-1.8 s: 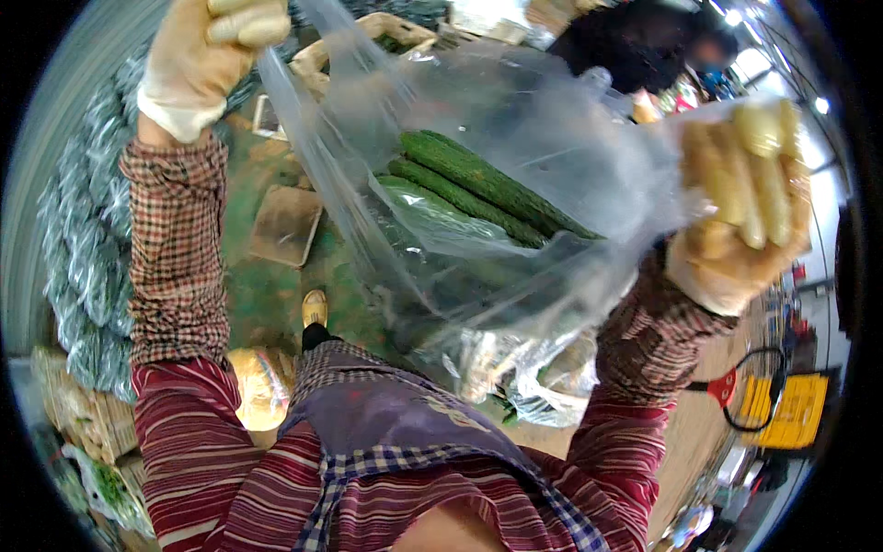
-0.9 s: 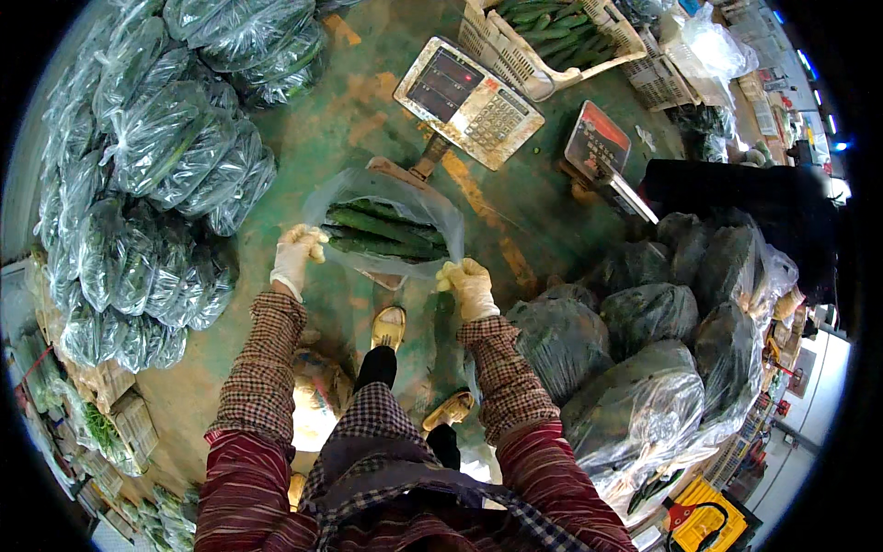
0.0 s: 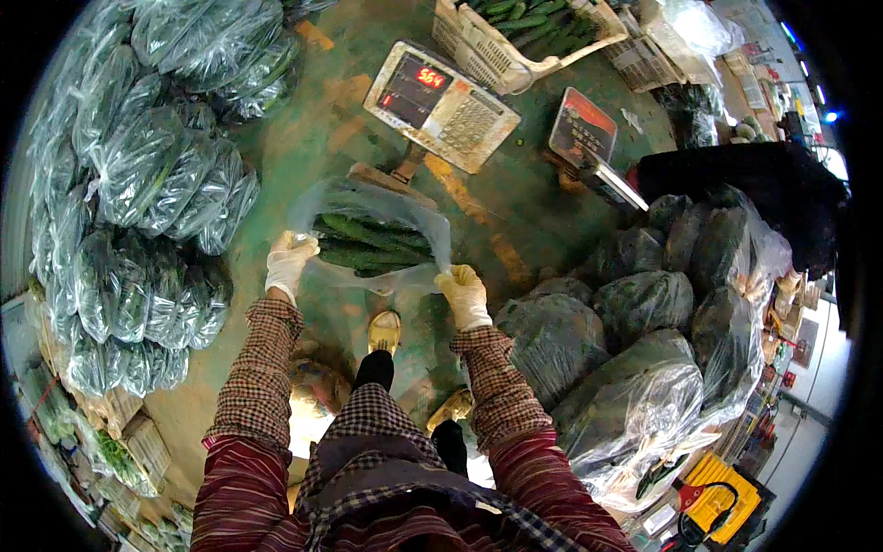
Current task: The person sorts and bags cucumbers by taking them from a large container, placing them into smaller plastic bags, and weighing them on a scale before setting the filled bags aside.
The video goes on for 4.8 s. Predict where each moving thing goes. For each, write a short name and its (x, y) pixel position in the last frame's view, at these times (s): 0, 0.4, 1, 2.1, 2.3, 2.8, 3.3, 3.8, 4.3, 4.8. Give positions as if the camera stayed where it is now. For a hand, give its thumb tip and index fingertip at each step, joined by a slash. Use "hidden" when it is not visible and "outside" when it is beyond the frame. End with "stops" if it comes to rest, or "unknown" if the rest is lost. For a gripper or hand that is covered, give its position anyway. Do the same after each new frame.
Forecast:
clear bag filled with cucumbers: (373, 239) (364, 238) (329, 227) (345, 221) (335, 223) (322, 226) (351, 222) (335, 229) (329, 231) (367, 237)
pair of green cucumbers: hidden hidden (360, 230) (363, 245) (365, 241) (366, 236) (380, 249) (376, 272) (398, 255) (306, 343)
left hand: (314, 241)/(309, 237) (301, 240)/(302, 235) (294, 238)/(301, 226) (299, 247)/(296, 238) (296, 243)/(295, 235) (293, 235)/(294, 228) (298, 245)/(292, 239) (298, 244)/(297, 240) (301, 267)/(278, 248) (307, 349)/(319, 319)
right hand: (437, 275)/(444, 273) (414, 257)/(420, 251) (378, 248)/(386, 215) (391, 257)/(391, 232) (393, 242)/(390, 220) (392, 253)/(393, 228) (400, 279)/(396, 247) (409, 286)/(400, 260) (396, 293)/(396, 259) (375, 274)/(374, 271)

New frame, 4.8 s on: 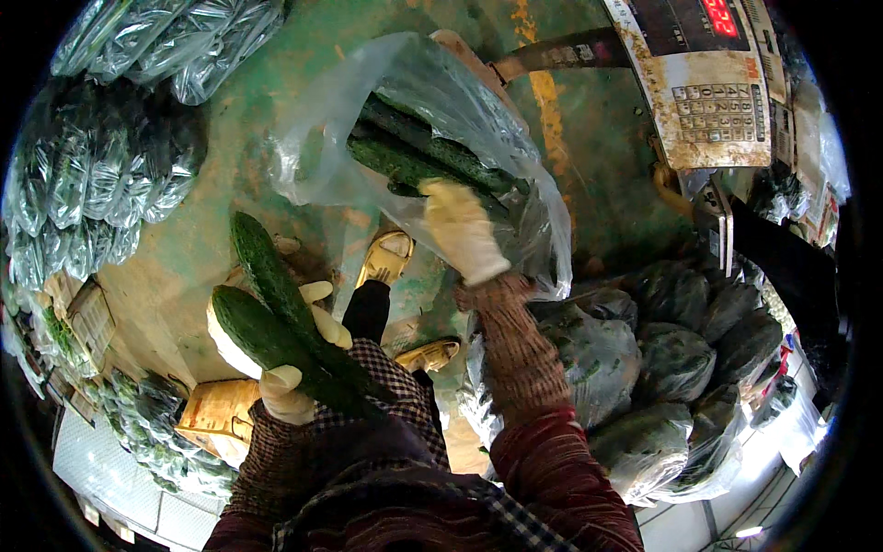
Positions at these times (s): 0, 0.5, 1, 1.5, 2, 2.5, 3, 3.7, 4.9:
clear bag filled with cucumbers: (428, 149) (434, 158) (429, 150) (429, 150) (429, 150) (429, 150) (429, 150) (480, 104) (436, 119)
pair of green cucumbers: (287, 331) (289, 326) (312, 334) (444, 407) (604, 545) (623, 473) (616, 513) hidden hidden
curved green cucumber: hidden (453, 187) (449, 214) (485, 429) (627, 520) (634, 476) (639, 497) hidden hidden
left hand: (292, 379)/(315, 289) (303, 374)/(321, 299) (289, 367)/(347, 301) (415, 470)/(518, 392) outside/(655, 533) (603, 534)/(617, 509) (424, 248)/(332, 208) (355, 10)/(382, 30) (389, 52)/(386, 58)
right hand: (420, 212)/(418, 204) (376, 182)/(387, 194) (495, 289)/(481, 274) (456, 507)/(462, 502) outside/(648, 536) (591, 501)/(636, 503) (460, 360)/(477, 347) (631, 200)/(603, 181) (454, 195)/(458, 198)

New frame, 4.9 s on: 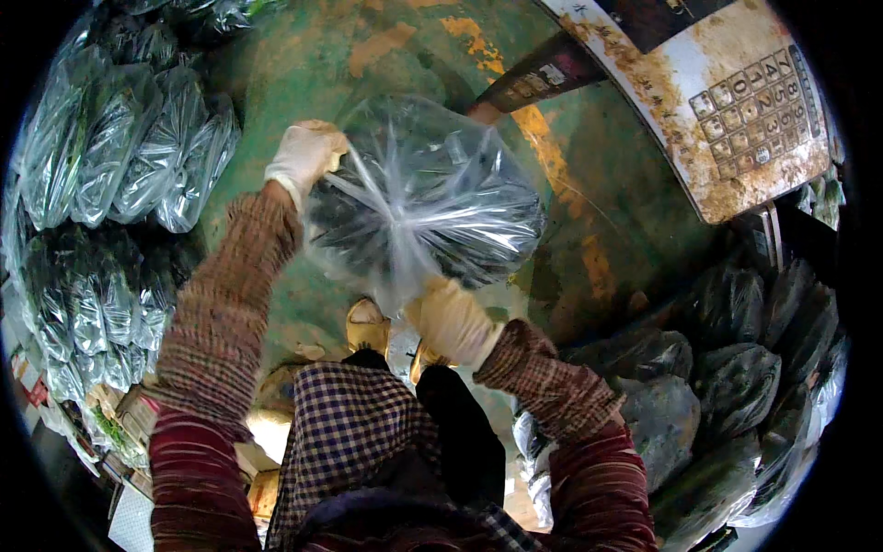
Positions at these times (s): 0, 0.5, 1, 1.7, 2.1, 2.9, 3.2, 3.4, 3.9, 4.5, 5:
clear bag filled with cucumbers: (421, 200) (406, 183) (429, 188) (413, 187) (131, 201) (55, 139) (44, 142) (56, 136) (58, 145) hidden hidden
left hand: (340, 144)/(341, 151) (372, 316)/(396, 297) (350, 181)/(350, 179) (362, 301)/(361, 242) unknown
right hand: (459, 285)/(465, 285) (408, 251)/(383, 223) (451, 292)/(453, 281) (439, 242)/(461, 222) (26, 318)/(30, 290) unknown

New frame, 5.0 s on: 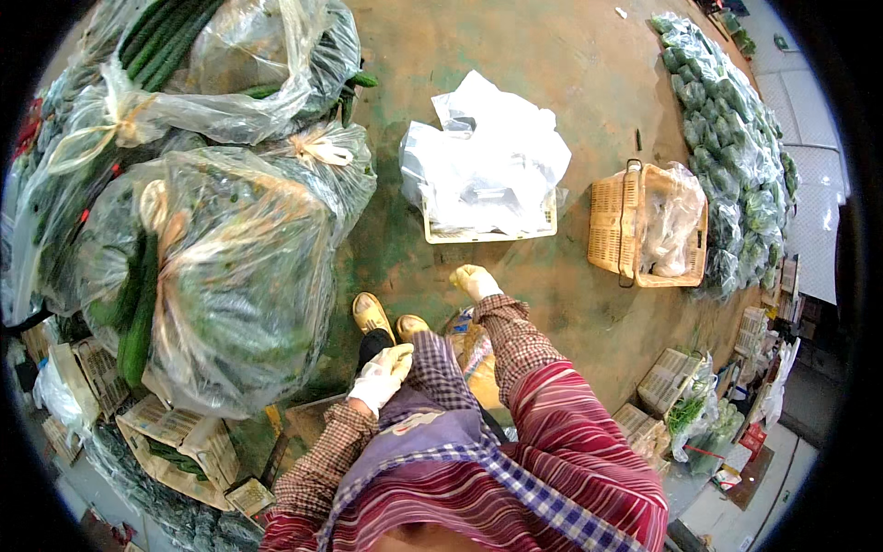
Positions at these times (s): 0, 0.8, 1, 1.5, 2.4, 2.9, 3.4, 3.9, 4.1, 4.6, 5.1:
clear plastic bag: hidden (426, 195) (443, 191) (501, 161) (499, 198) (419, 38) (467, 35) (414, 59) (376, 186) (383, 242) (426, 245)
bundle of spare plastic bags: (486, 163) (460, 193) (479, 178) (510, 155) (516, 159) (511, 183) (517, 134) stops
left hand: (410, 363)/(409, 347) (424, 237)/(390, 209) (446, 205)/(432, 203) (492, 157)/(488, 162) (476, 149)/(475, 151) (333, 29)/(338, 33) (470, 107)/(428, 67) (203, 500)/(130, 349) (388, 513)/(374, 511) (493, 541)/(501, 531) (519, 549)/(526, 537)
right hand: (454, 272)/(451, 280) (441, 224)/(440, 224) (473, 223)/(477, 225) (506, 193)/(499, 188) (524, 174)/(522, 168) (569, 191)/(564, 200) (485, 28)/(473, 48) (242, 48)/(211, 36) (303, 75)/(286, 69) (392, 139)/(328, 127) (437, 138)/(399, 121)

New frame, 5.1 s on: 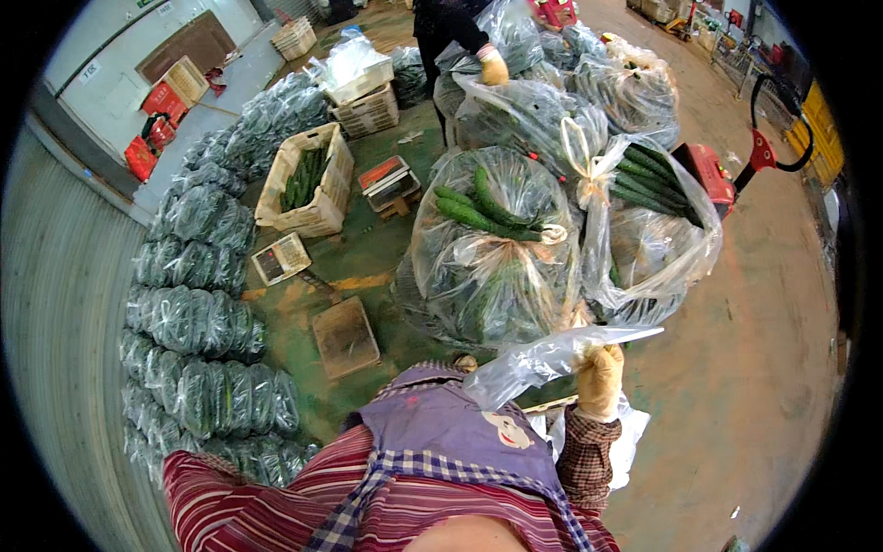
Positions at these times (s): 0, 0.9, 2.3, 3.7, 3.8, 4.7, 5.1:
pair of green cucumbers: (476, 215) (476, 215) (476, 215) hidden hidden (434, 232) (439, 224)
curved green cucumber: (493, 204) (493, 204) (493, 204) hidden hidden (435, 196) (449, 197)
clear plastic bag: (552, 359) (554, 366) hidden (451, 222) (433, 219) (287, 250) (306, 261)
left hand: (318, 469)/(320, 477) (318, 491)/(328, 497) (681, 409)/(680, 395) (350, 139)/(348, 143) (356, 138)/(353, 140) (204, 257)/(211, 247) (216, 242)/(224, 221)
right hand: (589, 349)/(591, 334) (601, 358)/(603, 350) (662, 365)/(670, 348) (600, 243)/(612, 234) (582, 230)/(600, 207) (435, 242)/(447, 189) (447, 232)/(453, 187)

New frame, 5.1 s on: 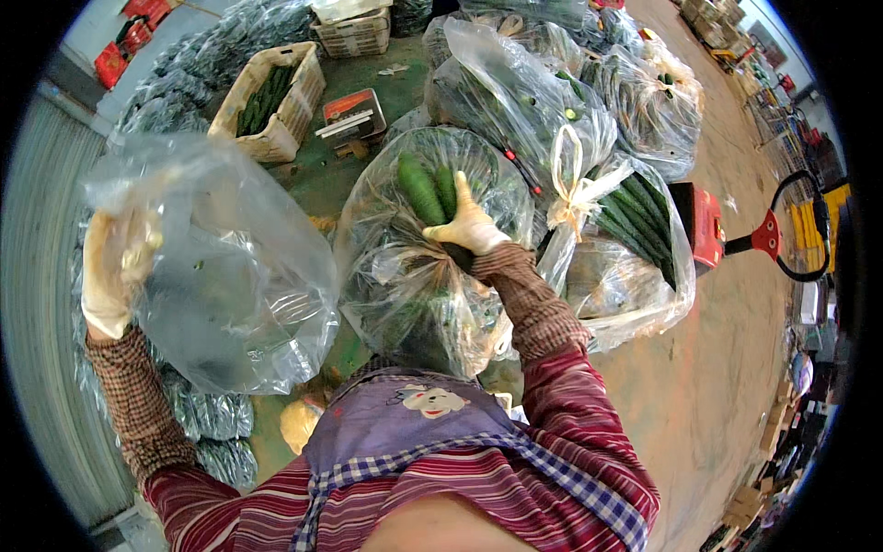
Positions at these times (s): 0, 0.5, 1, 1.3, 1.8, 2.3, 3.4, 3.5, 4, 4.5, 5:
pair of green cucumbers: (425, 197) (692, 196) (347, 226) (395, 225) (395, 225) hidden hidden hidden hidden hidden hidden
curved green cucumber: (448, 193) (749, 155) (349, 199) (381, 237) hidden hidden hidden hidden hidden hidden hidden
clear plastic bag: (221, 269) (416, 201) (372, 224) (348, 231) (397, 220) (382, 251) (430, 241) (432, 233) (380, 203) (407, 219) (487, 209)
pair of green cucumbers: hidden hidden hidden hidden hidden (616, 206) (705, 224) (708, 223) (364, 202) (489, 201) hidden
large open sack of cucumbers: (621, 255) (621, 255) (621, 255) (621, 255) (621, 255) (621, 255) (621, 255) (621, 255) (621, 255) (621, 255) (634, 238)
left hand: (103, 246)/(123, 197) (258, 140)/(289, 126) (232, 196)/(277, 179) (194, 229)/(208, 220) (246, 231)/(252, 200) (237, 226)/(242, 211) (257, 266)/(279, 211) (274, 226)/(298, 182) (245, 250)/(242, 165) (276, 191)/(260, 149) (615, 250)/(616, 209)
right hand: (428, 235)/(459, 177) (728, 256)/(700, 189) (371, 260)/(374, 175) (429, 247)/(425, 202) (490, 253)/(485, 215) (624, 232)/(627, 222) (721, 227)/(692, 187) (747, 221)/(717, 165) (420, 219)/(376, 144) (596, 258)/(572, 250) (664, 226)/(668, 216)

